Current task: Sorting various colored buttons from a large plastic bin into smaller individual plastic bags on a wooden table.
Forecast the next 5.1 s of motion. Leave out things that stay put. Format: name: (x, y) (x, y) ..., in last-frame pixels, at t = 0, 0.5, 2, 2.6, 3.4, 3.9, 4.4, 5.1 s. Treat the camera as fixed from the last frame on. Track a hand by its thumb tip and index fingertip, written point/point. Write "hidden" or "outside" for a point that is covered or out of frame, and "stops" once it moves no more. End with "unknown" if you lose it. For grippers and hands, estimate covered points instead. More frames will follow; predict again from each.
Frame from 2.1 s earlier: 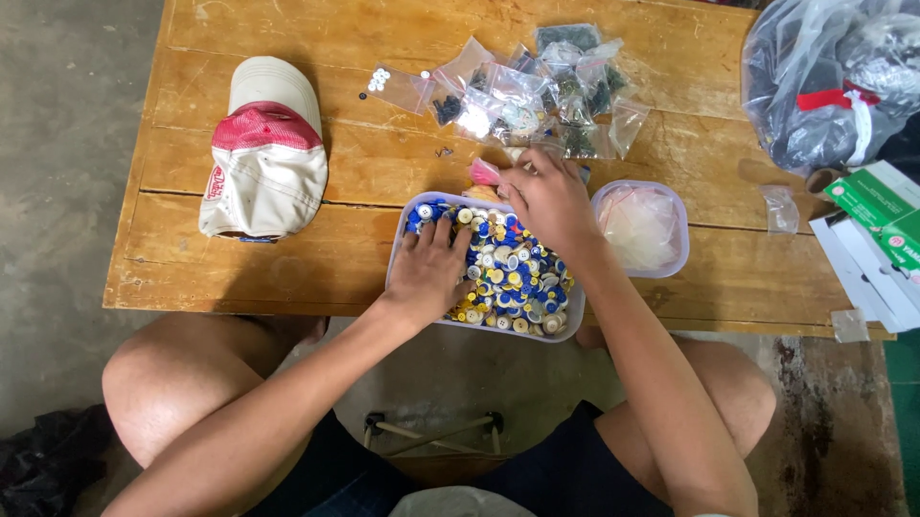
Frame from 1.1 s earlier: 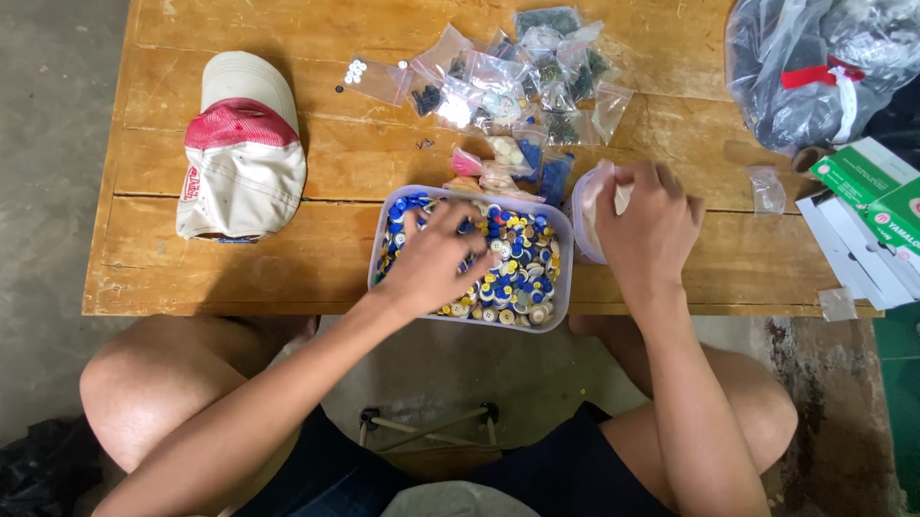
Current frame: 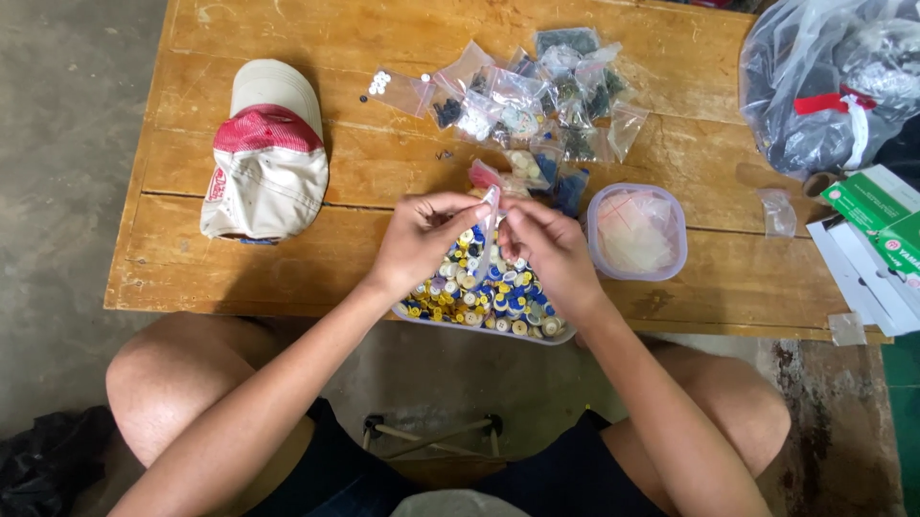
small clear zip bag: (487, 233) (515, 234) (439, 234) (443, 228) (491, 265) (462, 247) (455, 241) (454, 238)
blue buttons: hidden hidden hidden hidden hidden (497, 262) (490, 251) (486, 241)
left hand: (492, 209)/(497, 203) (491, 213)/(497, 211) (465, 241)/(463, 238) (468, 224)/(454, 217) (508, 280)/(495, 271) (483, 263)/(487, 239) (477, 254)/(481, 232) (479, 249)/(480, 226)
right hand: (513, 213)/(497, 206) (520, 216)/(519, 223) (512, 268)/(521, 254) (520, 259)/(496, 253) (503, 293)/(513, 291) (492, 276)/(488, 251) (501, 264)/(490, 249) (498, 259)/(489, 237)

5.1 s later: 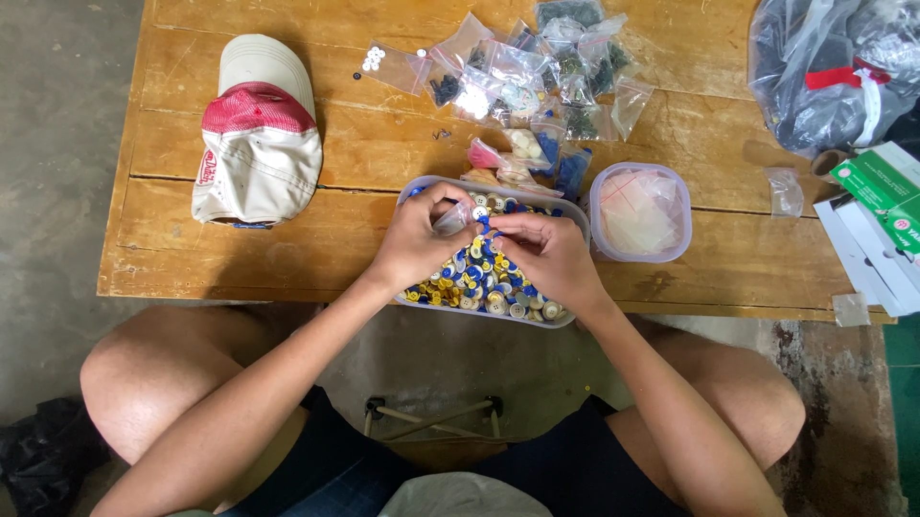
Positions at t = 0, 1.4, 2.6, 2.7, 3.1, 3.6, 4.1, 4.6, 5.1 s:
small clear zip bag: (451, 220) (453, 225) (468, 262) (466, 259) (456, 245) (457, 246) (466, 259) (462, 256) (462, 263)
left hand: (478, 231)/(479, 207) (479, 236)/(484, 219) (467, 273)/(476, 262) (465, 271)/(474, 261) (460, 255)/(464, 246) (459, 251)/(464, 249) (455, 261)/(463, 267) (456, 261)/(457, 262) (449, 268)/(456, 263)
right hand: (496, 241)/(488, 219) (501, 244)/(491, 227) (507, 268)/(502, 256) (508, 266)/(504, 255) (495, 258)/(493, 252) (479, 279)/(476, 269) (486, 278)/(483, 266) (489, 269)/(487, 261) (484, 278)/(481, 271)

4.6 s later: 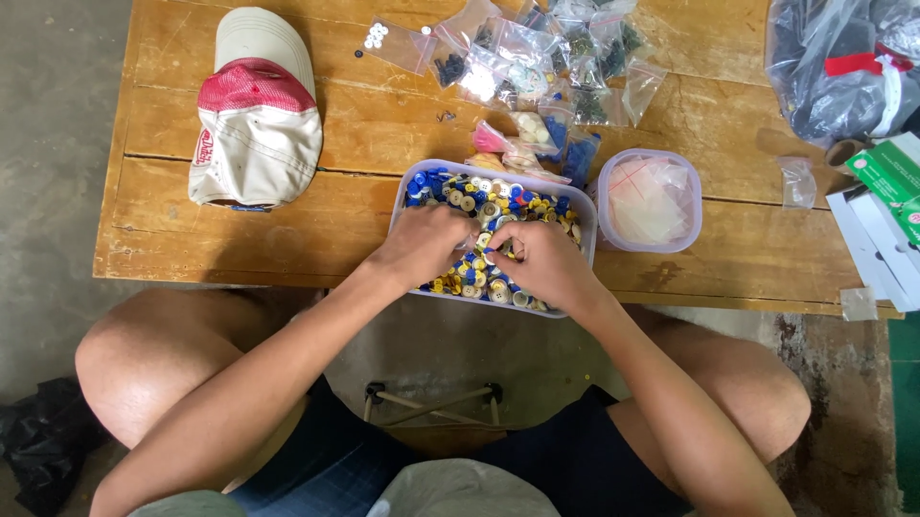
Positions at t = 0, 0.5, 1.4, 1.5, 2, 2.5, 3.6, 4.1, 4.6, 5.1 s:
small clear zip bag: (466, 243) (465, 250) (443, 204) (446, 205) (453, 198) (470, 224) (480, 227) (482, 223) (484, 232) (489, 250)
blue buttons: hidden hidden (495, 215) (497, 215) (498, 211) (492, 217) (513, 214) (508, 209) (511, 228) hidden
left hand: (459, 248)/(460, 249) (452, 255)/(459, 251) (482, 211)/(486, 203) (484, 212)/(492, 202) (491, 204)/(489, 187) (496, 255)/(491, 236) (505, 244)/(485, 230) (514, 243)/(502, 220) (511, 256)/(506, 229) (500, 273)/(507, 244)
right hand: (493, 257)/(491, 249) (488, 266)/(485, 259) (501, 229)/(499, 220) (498, 227)/(499, 218) (505, 220)/(504, 206) (498, 228)/(497, 214) (515, 225)/(498, 187) (514, 210)/(494, 180) (517, 236)/(483, 189) (520, 251)/(482, 192)

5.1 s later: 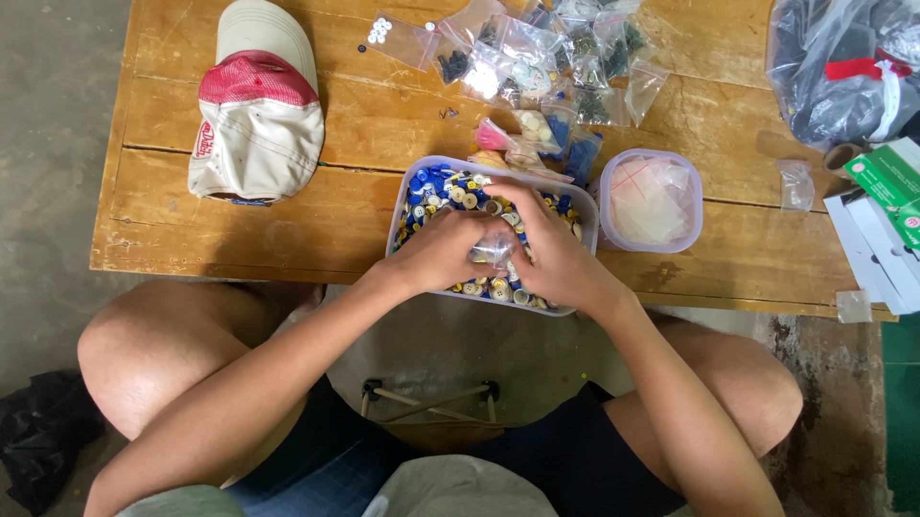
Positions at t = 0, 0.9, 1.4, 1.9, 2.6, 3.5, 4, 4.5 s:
small clear zip bag: (492, 248) (478, 250) (473, 247) (473, 219) (471, 212) (470, 200) (467, 195) (472, 208)
blue button: hidden hidden (502, 259) (500, 229) (504, 219) hidden hidden hidden
left hand: (502, 271)/(509, 243) (464, 262)/(482, 238) (472, 268)/(487, 234) (492, 239)/(496, 215) (496, 232)/(495, 214) (496, 212)/(484, 194) (497, 198)/(483, 192) (495, 220)/(495, 213)
right hand: (523, 250)/(486, 190) (520, 277)/(518, 267) (507, 262)/(503, 256) (505, 240)/(500, 229) (508, 230)/(509, 214) (533, 239)/(524, 235) (525, 240)/(525, 239) (506, 236)/(507, 224)

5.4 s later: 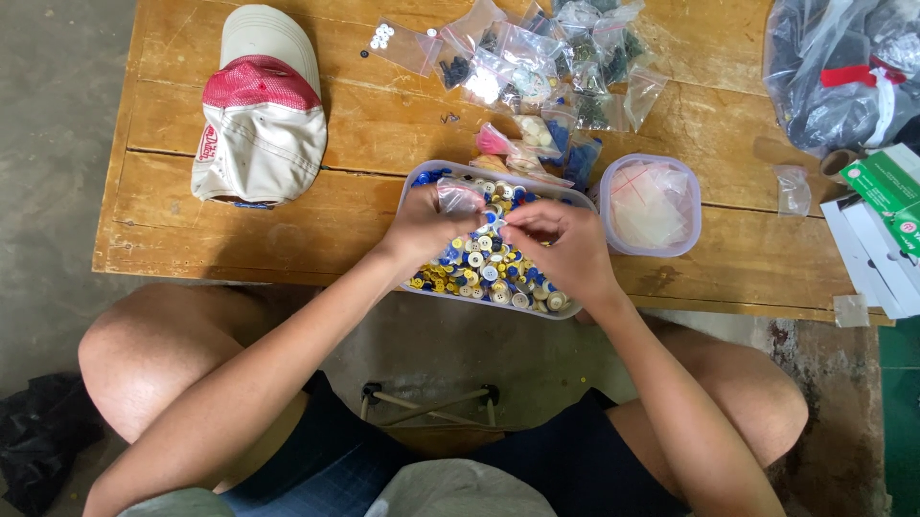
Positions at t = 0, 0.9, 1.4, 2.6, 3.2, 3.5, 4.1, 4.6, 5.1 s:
small clear zip bag: (460, 197) (470, 201) (487, 229) (485, 206) (475, 205) (474, 208) (469, 209) stops
left hand: (488, 218)/(489, 202) (485, 203)/(492, 193) (500, 240)/(499, 227) (502, 206)/(504, 193) (501, 215)/(488, 198) (499, 218)/(480, 199) (496, 222)/(476, 207) (497, 222)/(477, 210) (496, 223)/(489, 214)
right hand: (504, 232)/(505, 218) (514, 226)/(506, 204) (510, 222)/(501, 208) (514, 213)/(514, 197) (525, 221)/(521, 202) (511, 218)/(508, 202) (516, 206)/(507, 189) (503, 221)/(498, 208) (505, 212)/(503, 196)

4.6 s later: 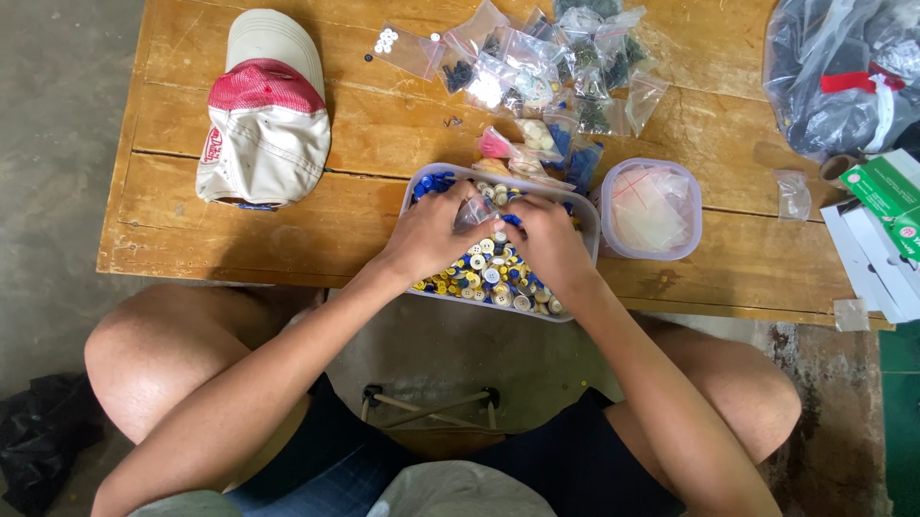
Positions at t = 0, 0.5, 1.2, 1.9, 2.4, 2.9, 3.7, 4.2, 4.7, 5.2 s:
small clear zip bag: (474, 213) (470, 212) (468, 210) (471, 216) (468, 212) (469, 211) (481, 228) (452, 184) (466, 229) (461, 212)
blue button: (510, 218) (499, 209) (504, 215) (503, 217) (499, 215) (499, 215) (491, 226) hidden hidden hidden
left hand: (501, 224)/(481, 212) (500, 225)/(493, 216) (492, 220)/(497, 209) (488, 219)/(496, 215) (492, 217)/(498, 211) (499, 226)/(498, 213) (520, 235)/(495, 231) (470, 193)/(467, 179) (464, 243)/(470, 217) (454, 224)/(471, 205)
right hand: (506, 223)/(501, 210) (508, 214)/(507, 198) (508, 214)/(496, 197) (505, 226)/(493, 199) (498, 227)/(497, 202) (504, 219)/(497, 198) (505, 225)/(486, 211) (499, 232)/(489, 225) (507, 235)/(505, 225) (499, 224)/(497, 221)

